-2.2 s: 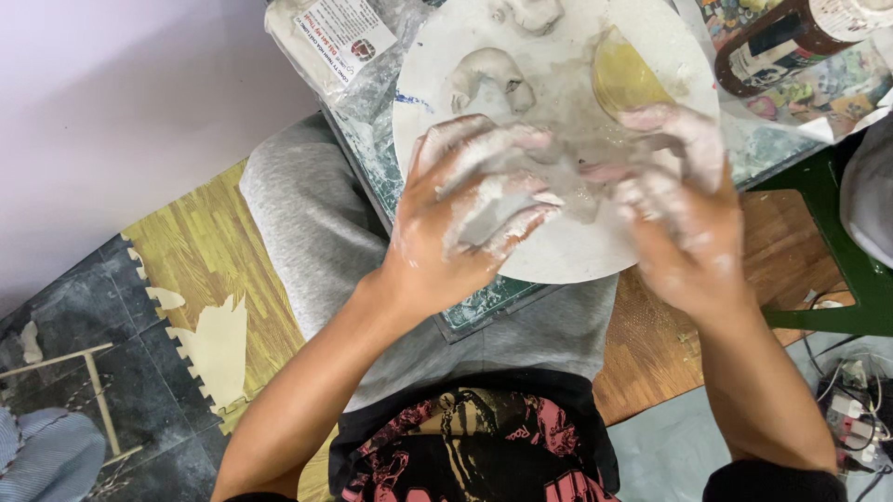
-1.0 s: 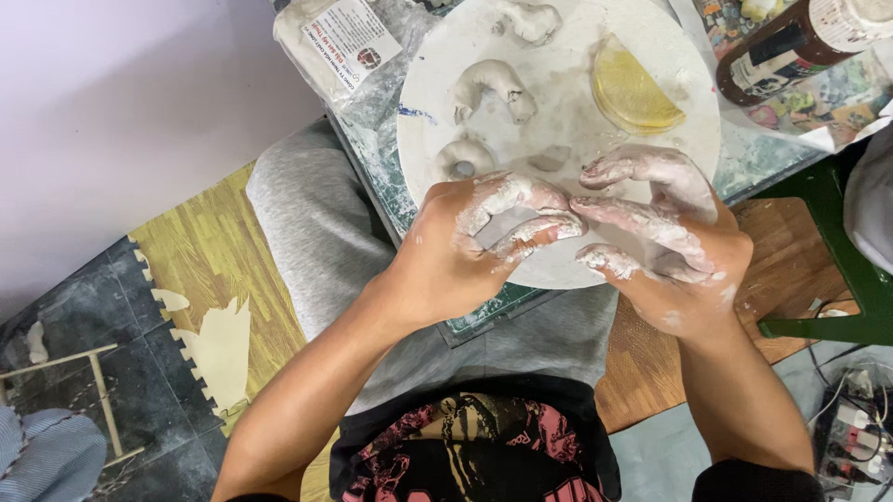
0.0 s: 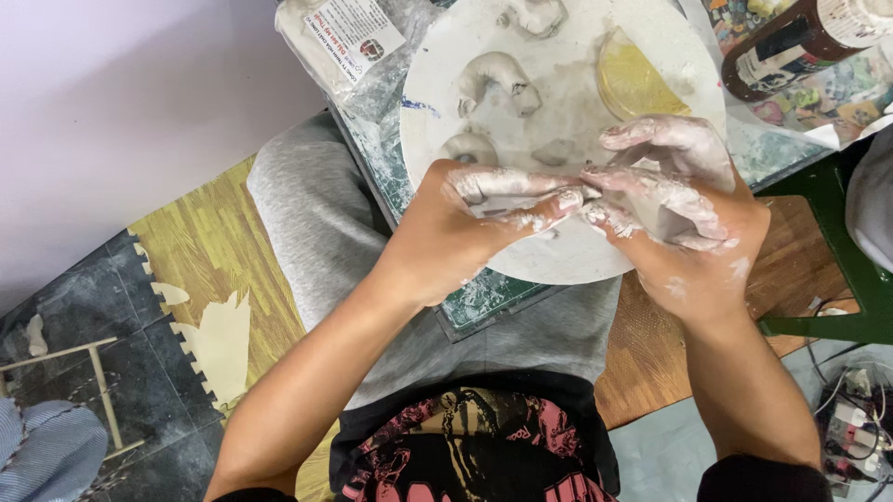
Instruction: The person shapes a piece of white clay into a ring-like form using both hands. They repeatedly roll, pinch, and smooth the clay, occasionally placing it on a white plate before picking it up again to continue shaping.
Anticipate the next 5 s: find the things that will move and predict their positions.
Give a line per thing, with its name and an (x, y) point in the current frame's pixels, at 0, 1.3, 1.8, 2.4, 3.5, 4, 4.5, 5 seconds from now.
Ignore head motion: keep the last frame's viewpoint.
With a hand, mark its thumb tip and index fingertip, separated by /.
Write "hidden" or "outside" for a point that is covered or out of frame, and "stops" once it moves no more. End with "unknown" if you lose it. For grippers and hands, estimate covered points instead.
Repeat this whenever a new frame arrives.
white clay ring: (469, 153) (456, 172) (450, 184) (452, 189) (436, 194) (452, 180) (463, 187) (461, 182)
small bit of white clay: (587, 194) (502, 163) (483, 181) (474, 203) (470, 200) hidden hidden hidden
left hand: (562, 220)/(574, 182) (482, 209)/(437, 164) (430, 237)/(437, 181) (436, 240)/(439, 178) (452, 219)/(450, 196) (457, 224)/(443, 177) (465, 225)/(464, 196) (459, 208)/(458, 181)
right hand: (593, 216)/(610, 178) (532, 168)/(515, 140) (519, 169)/(506, 133) (504, 204)/(491, 180) (483, 209)/(483, 159) (521, 218)/(490, 198) (542, 232)/(512, 210) (538, 266)/(527, 225)

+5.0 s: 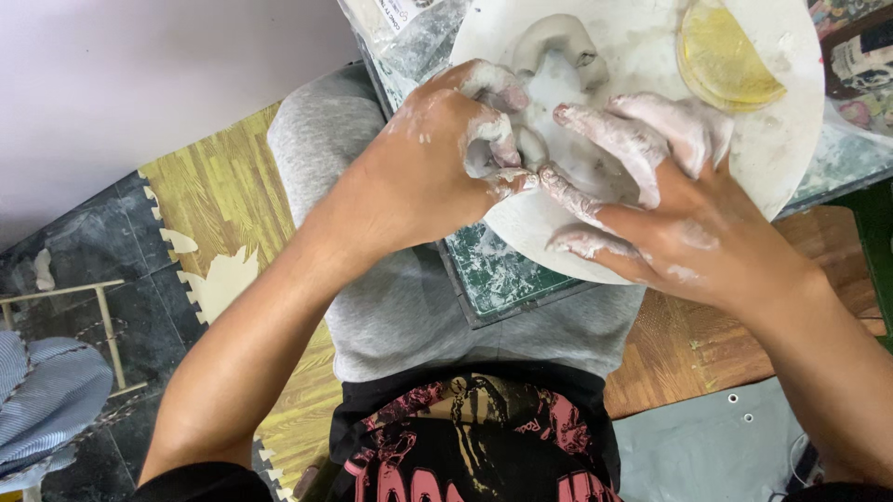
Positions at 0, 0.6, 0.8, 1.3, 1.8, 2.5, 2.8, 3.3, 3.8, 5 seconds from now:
white clay ring: (515, 151) (516, 150) (550, 191) (564, 229) (579, 263) (570, 285) (594, 281) (594, 283) (584, 285) (583, 274)
left hand: (515, 178)/(518, 147) (498, 186)/(500, 152) (539, 226)/(523, 183) (513, 272)/(524, 224) (515, 292)/(538, 250) (562, 350)/(582, 243) (546, 316)/(566, 253) (554, 318)/(559, 272) (569, 324)/(568, 282) (564, 306)/(572, 263)
right hand: (583, 254)/(578, 207) (586, 250)/(582, 180) (586, 242)/(605, 160) (567, 287)/(599, 197) (594, 321)/(612, 236) (588, 319)/(613, 276) (613, 299)/(635, 247) (602, 288)/(625, 265) (625, 341)/(616, 265) (603, 303)/(630, 250)

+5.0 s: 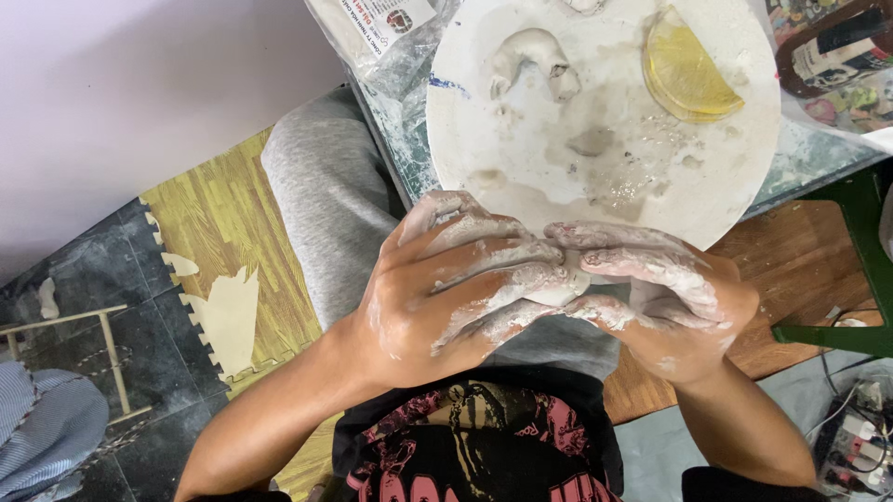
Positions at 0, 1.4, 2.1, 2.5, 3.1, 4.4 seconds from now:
white clay ring: (555, 280) (513, 170) (502, 174) (515, 166) (524, 173) (524, 173)
small flat piece of white clay: (590, 142) (590, 142) (623, 141) (611, 140) (607, 152) (648, 97)
left hand: (538, 312)/(541, 271) (496, 199)/(505, 172) (513, 196)/(550, 160) (537, 156)/(574, 120) (543, 210)/(497, 99) (525, 221)/(548, 126)
right hand: (579, 307)/(601, 254) (623, 189)/(629, 153) (641, 131)/(646, 118) (625, 156)/(632, 135) (608, 158)/(616, 152) (658, 106)/(669, 97)

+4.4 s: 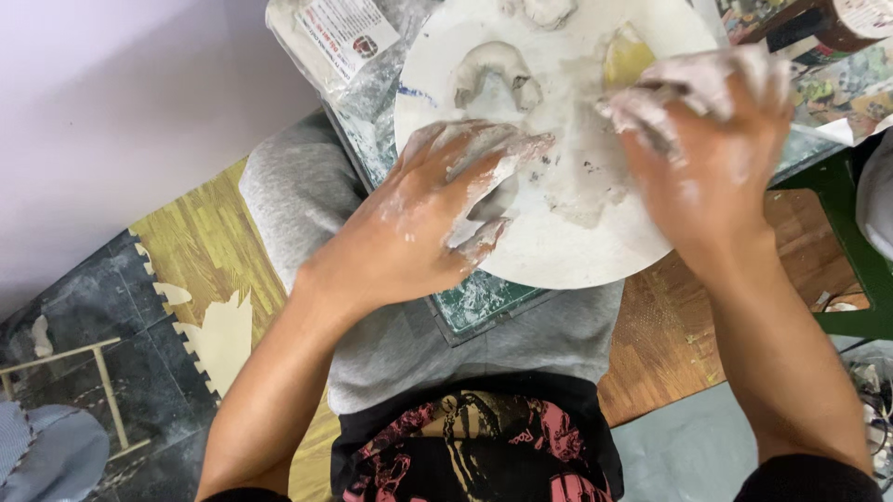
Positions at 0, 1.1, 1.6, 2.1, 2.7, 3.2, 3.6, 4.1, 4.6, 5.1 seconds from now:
small flat piece of white clay: (607, 107) (599, 177) (595, 163) (592, 173) (597, 171) (598, 163) (591, 156) (582, 162) (576, 176) (548, 167)
left hand: (499, 232)/(511, 143) (568, 190)/(568, 159) (571, 195)/(566, 146) (561, 196)/(564, 161) (585, 193)/(579, 157) (577, 188)/(577, 146) (566, 205)/(569, 144) (575, 192)/(583, 133) (568, 210)/(578, 146) (539, 212)/(561, 169)
right hand: (615, 117)/(623, 108) (619, 202)/(623, 174) (619, 189)/(626, 165) (623, 200)/(632, 157) (628, 194)/(646, 153) (624, 190)/(628, 168) (625, 179)/(634, 152) (612, 190)/(623, 168) (615, 206)/(611, 175) (629, 191)/(632, 156)

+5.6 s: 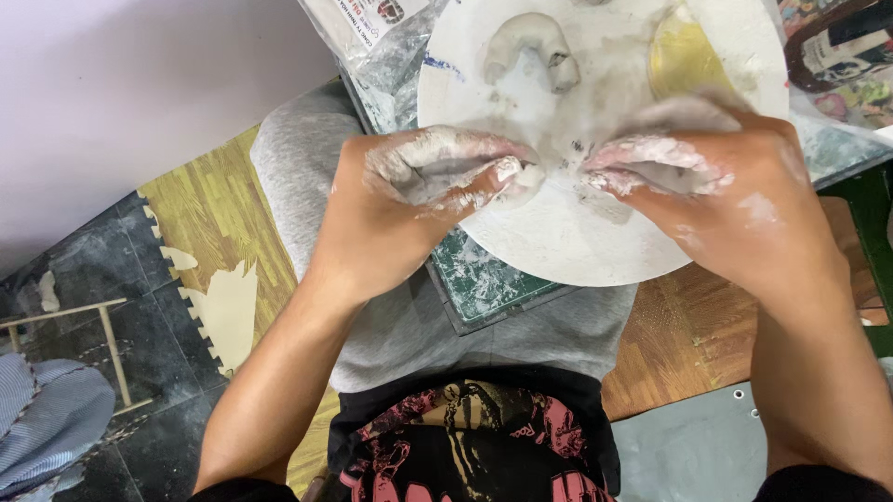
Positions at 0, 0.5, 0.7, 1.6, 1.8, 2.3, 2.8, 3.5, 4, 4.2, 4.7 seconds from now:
small flat piece of white clay: (527, 170) (532, 210) (532, 193) (546, 215) (545, 214) (574, 235) (569, 240) (567, 234) (569, 229) (571, 219) (571, 207)
left hand: (490, 192)/(506, 155) (494, 224)/(521, 185) (492, 211)/(502, 172) (504, 215)/(509, 183) (509, 227)/(530, 190) (542, 254)/(557, 223) (543, 266)/(550, 230) (536, 273)/(543, 223) (542, 248)/(541, 214) (540, 243)/(539, 212) (541, 225)/(545, 193)
right hand: (605, 185)/(603, 155) (558, 224)/(559, 189) (561, 224)/(559, 188) (569, 228)/(582, 181) (579, 233)/(591, 180) (590, 255)/(600, 211) (596, 268)/(597, 225) (611, 246)/(603, 215) (618, 254)/(640, 208) (604, 240)/(611, 208) (592, 225)/(599, 200)

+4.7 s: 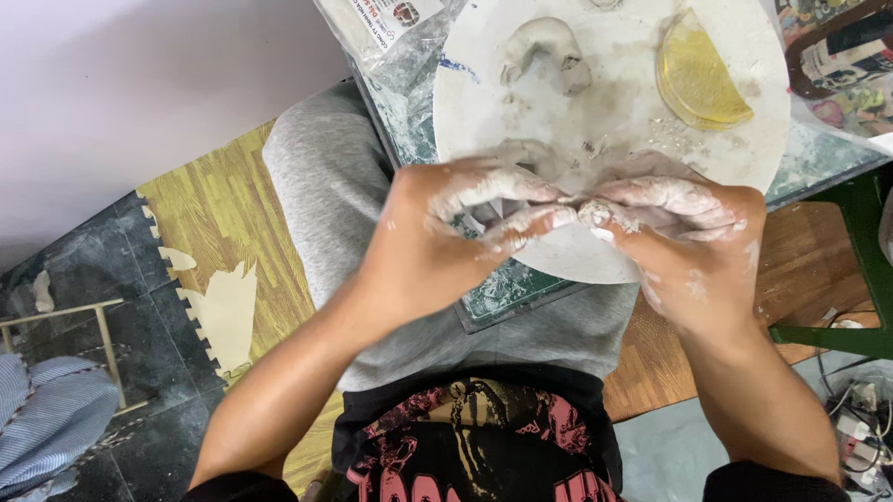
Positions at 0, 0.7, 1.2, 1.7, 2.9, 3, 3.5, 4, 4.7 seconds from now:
small flat piece of white clay: (580, 206) (546, 186) (538, 198) (539, 195) hidden hidden hidden hidden hidden
left hand: (552, 224)/(557, 192) (477, 182)/(489, 130) (489, 214)/(520, 169) (511, 219)/(523, 171) (489, 220)/(510, 176) (504, 214)/(512, 173) (502, 218)/(514, 162) (486, 236)/(497, 200) (507, 224)/(511, 182)
right hand: (600, 226)/(608, 200) (582, 214)/(579, 176) (576, 220)/(573, 190) (579, 215)/(585, 186) (555, 238)/(563, 194) (560, 248)/(559, 204) (545, 274)/(547, 209) (543, 269)/(537, 208) (563, 291)/(551, 209)

